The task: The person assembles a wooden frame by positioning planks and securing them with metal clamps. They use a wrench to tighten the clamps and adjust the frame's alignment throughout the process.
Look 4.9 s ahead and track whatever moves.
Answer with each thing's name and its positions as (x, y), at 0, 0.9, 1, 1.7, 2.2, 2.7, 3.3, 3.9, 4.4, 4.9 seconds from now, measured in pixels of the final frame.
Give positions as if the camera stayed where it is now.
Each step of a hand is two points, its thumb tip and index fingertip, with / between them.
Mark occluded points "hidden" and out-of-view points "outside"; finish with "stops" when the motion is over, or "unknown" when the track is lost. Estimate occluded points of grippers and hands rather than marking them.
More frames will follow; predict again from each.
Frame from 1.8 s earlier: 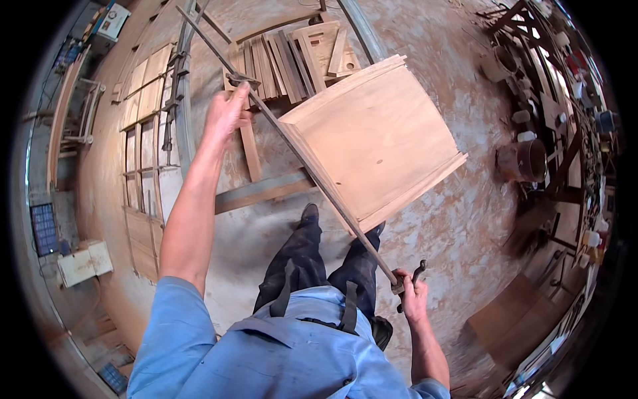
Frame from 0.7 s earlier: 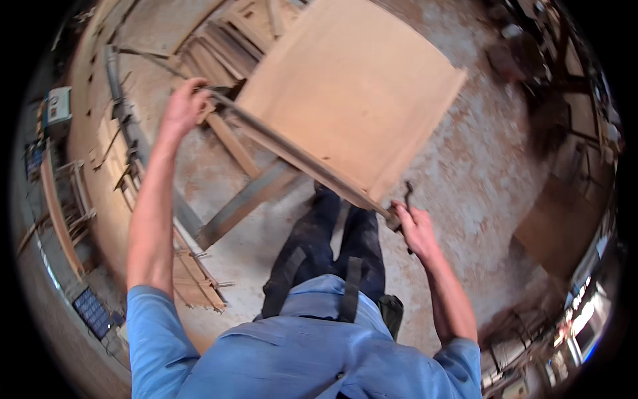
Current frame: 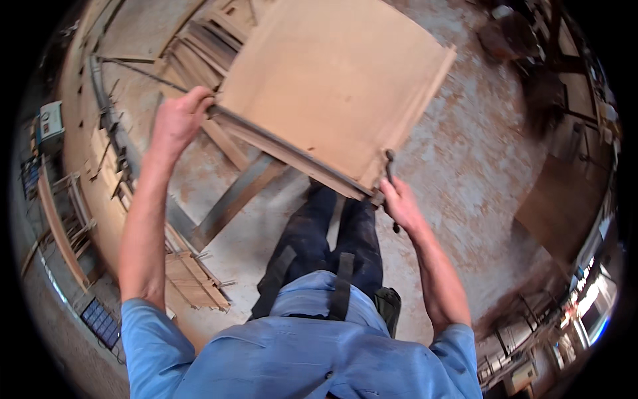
metal ring wrench: (392, 190) (398, 187) (398, 186) (396, 187) (395, 187) (395, 188) (397, 187) (398, 188) (399, 179) (409, 167)
left hand: (209, 99)/(208, 93) (209, 101)/(213, 103) (211, 99)/(212, 103) (212, 102)/(199, 91) (212, 94)/(199, 99) (207, 107)/(196, 94) (200, 110)/(205, 92) (197, 121)/(193, 113) (302, 138)/(262, 134) (296, 135)/(271, 134)
right hand: (380, 179)/(381, 191) (386, 174)/(386, 195) (386, 173)/(385, 195) (383, 173)/(386, 196) (383, 172)/(382, 195) (383, 174)/(386, 195) (384, 171)/(384, 195) (385, 175)/(385, 195) (387, 172)/(385, 193) (399, 168)/(397, 181)

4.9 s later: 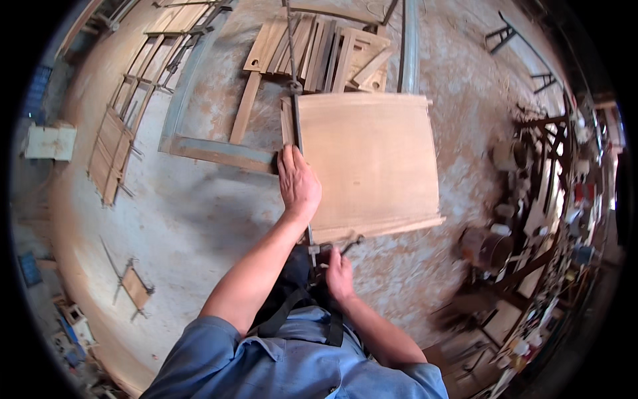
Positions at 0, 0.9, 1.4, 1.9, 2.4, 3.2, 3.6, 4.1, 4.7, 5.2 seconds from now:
long metal bar clamp: (297, 135) (300, 121) (300, 119) (300, 121) (298, 119) (293, 120) (303, 122) (291, 130) (294, 132) (290, 127)
metal ring wrench: (341, 254) (311, 48) (303, 54) (335, 79) (337, 89) (316, 74) (374, 118) (377, 142) stops
left hand: (305, 165)/(294, 147) (306, 170)/(296, 156) (307, 171)/(296, 156) (307, 171)/(296, 157) (305, 171)/(295, 158) (301, 175)/(290, 158) (310, 166)/(298, 148) (301, 170)/(289, 149) (286, 59)/(286, 68) (301, 60)/(297, 64)
right hand: (336, 249)/(324, 255) (306, 52)/(297, 62) (312, 52)/(302, 63) (333, 86)/(323, 85) (332, 94)/(327, 93) (314, 76)/(310, 74) (368, 117)/(374, 118) (302, 281)/(322, 263) (302, 270)/(305, 263) (301, 269)/(308, 260)

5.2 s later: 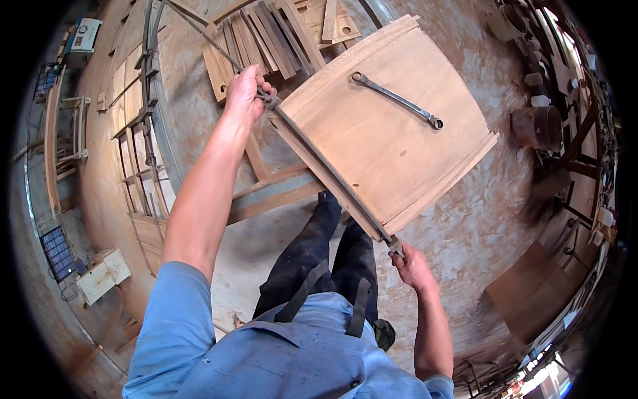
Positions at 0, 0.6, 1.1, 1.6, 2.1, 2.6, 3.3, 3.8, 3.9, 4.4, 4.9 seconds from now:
long metal bar clamp: (298, 135) (297, 148) (295, 147) (293, 146) (296, 147) stops
left hand: (257, 64)/(257, 71) (243, 71)/(240, 79) (243, 70)/(239, 76) (243, 70)/(240, 75) (247, 72)/(244, 76) (243, 71)/(235, 80) (244, 72)/(237, 80) (253, 74)/(251, 76) (253, 74)/(251, 76) (246, 72)/(245, 72) (253, 74)/(248, 80)
right hand: (391, 256)/(393, 243) (391, 257)/(392, 245) (386, 258)/(392, 243) (400, 267)/(400, 258) (408, 263)/(397, 266) (399, 282)/(403, 267) (394, 276)/(402, 272) (407, 272)/(408, 272) (408, 271)/(409, 271) (405, 267)/(404, 266) (411, 262)/(407, 269)

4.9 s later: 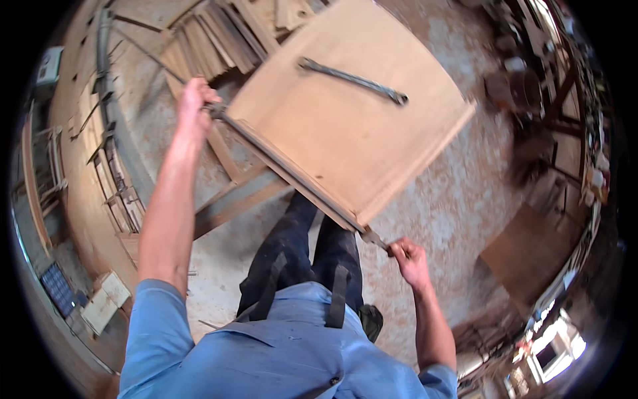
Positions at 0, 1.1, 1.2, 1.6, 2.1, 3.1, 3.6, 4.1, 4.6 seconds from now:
long metal bar clamp: (257, 147) (273, 154) (273, 154) (274, 154) (265, 141) (260, 133) (259, 127) (268, 94) (280, 76)
framed wooden panel: (349, 115) (353, 125) (354, 125) (355, 124) (353, 120) (360, 125) (359, 123) (366, 114) (377, 114)
left hand: (202, 77)/(197, 84) (210, 63)/(213, 66) (212, 62)/(213, 66) (210, 63)/(210, 68) (220, 59)/(218, 66) (236, 57)/(239, 62) (234, 54)/(235, 58) (261, 18)/(259, 22) (288, 6)/(288, 12)
right hand: (393, 245)/(390, 252) (386, 244)/(380, 248) (385, 245)/(380, 247) (382, 245)/(376, 252) (374, 252)/(371, 258) (368, 268)/(368, 264) (358, 261)/(360, 265) (327, 257)/(325, 257) (311, 258)/(309, 257)

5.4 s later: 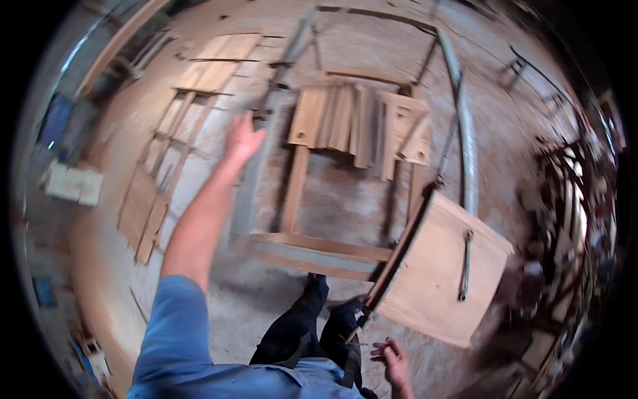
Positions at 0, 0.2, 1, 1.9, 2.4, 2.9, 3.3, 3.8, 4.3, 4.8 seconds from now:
metal ring wrench: (466, 265) (466, 265) (472, 231) (258, 122) (244, 288) outside outside outside outside outside
long metal bar clamp: (271, 95) (271, 95) (246, 80) (243, 160) (239, 230) (167, 366) outside outside (339, 397) (363, 363)
left hand: (260, 131)/(246, 112) (245, 139)/(240, 110) (229, 120)/(231, 108) (223, 257)/(223, 236) (275, 348)/(268, 332) (186, 390)/(202, 386) outside outside outside (370, 388)/(367, 385)
right hand: (386, 345)/(385, 336) (417, 335)/(415, 330) (465, 225)/(463, 240) (257, 124)/(247, 137) (238, 266)/(240, 278) (272, 391)/(262, 389) outside outside outside outside

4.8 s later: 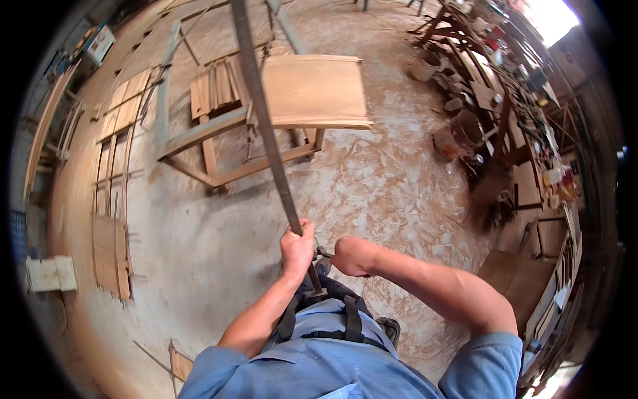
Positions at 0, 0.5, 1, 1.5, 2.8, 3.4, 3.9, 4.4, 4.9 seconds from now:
metal ring wrench: (334, 256) (315, 259) (319, 265) (335, 225) (316, 141) (331, 136) (328, 133) (338, 132) (345, 134)
long metal bar clamp: (284, 195) (242, 201) (254, 217) (253, 200) (288, 130) (292, 125) (287, 123) (265, 122) (262, 125)
left hand: (310, 223)/(308, 224) (270, 205)/(268, 208) (244, 194)/(246, 187) (245, 196)/(253, 191) (233, 134)/(237, 118) (249, 130)/(253, 116) (249, 124)/(251, 112) (247, 125)/(249, 114) (232, 131)/(233, 121)
right hand: (337, 262)/(350, 270) (319, 264)/(323, 261) (321, 268)/(332, 261) (331, 220)/(341, 216) (320, 140)/(330, 134) (331, 135)/(339, 131) (329, 135)/(333, 129) (329, 131)/(337, 128) (338, 133)/(342, 128)

